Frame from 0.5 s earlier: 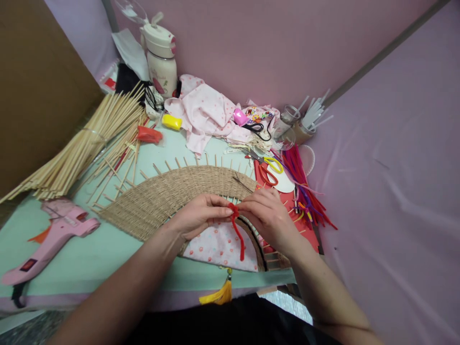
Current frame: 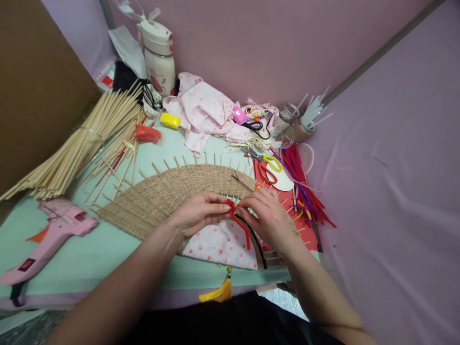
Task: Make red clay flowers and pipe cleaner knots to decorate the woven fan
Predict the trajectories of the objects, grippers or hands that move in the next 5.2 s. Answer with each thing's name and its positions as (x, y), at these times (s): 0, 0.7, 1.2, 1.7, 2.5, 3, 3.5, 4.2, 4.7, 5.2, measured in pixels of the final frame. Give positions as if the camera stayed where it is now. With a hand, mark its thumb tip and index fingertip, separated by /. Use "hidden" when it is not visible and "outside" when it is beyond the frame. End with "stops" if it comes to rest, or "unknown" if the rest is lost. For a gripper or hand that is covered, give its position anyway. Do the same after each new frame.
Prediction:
red pipe cleaner knot: (233, 211) (223, 187) (230, 193) (231, 195) (234, 194) (235, 196) (241, 202) (244, 222) (239, 209) (238, 207)
small yellow clay piece: hidden (216, 208) (228, 198) (228, 198) hidden hidden hidden hidden hidden hidden
left hand: (234, 209)/(231, 205) (220, 189)/(219, 186) (229, 197)/(228, 190) (236, 203)/(235, 198) (234, 197)/(229, 196) (234, 199)/(230, 196) (238, 204)/(235, 202) (246, 222)/(245, 220) (241, 207)/(238, 208) (241, 202)/(236, 204)
right hand: (240, 207)/(240, 211) (224, 215)/(220, 219) (236, 202)/(231, 201) (238, 202)/(233, 201) (237, 203)/(235, 203) (240, 202)/(237, 204) (244, 205)/(241, 208) (244, 219)/(245, 223) (246, 212)/(244, 214) (237, 215)/(233, 215)

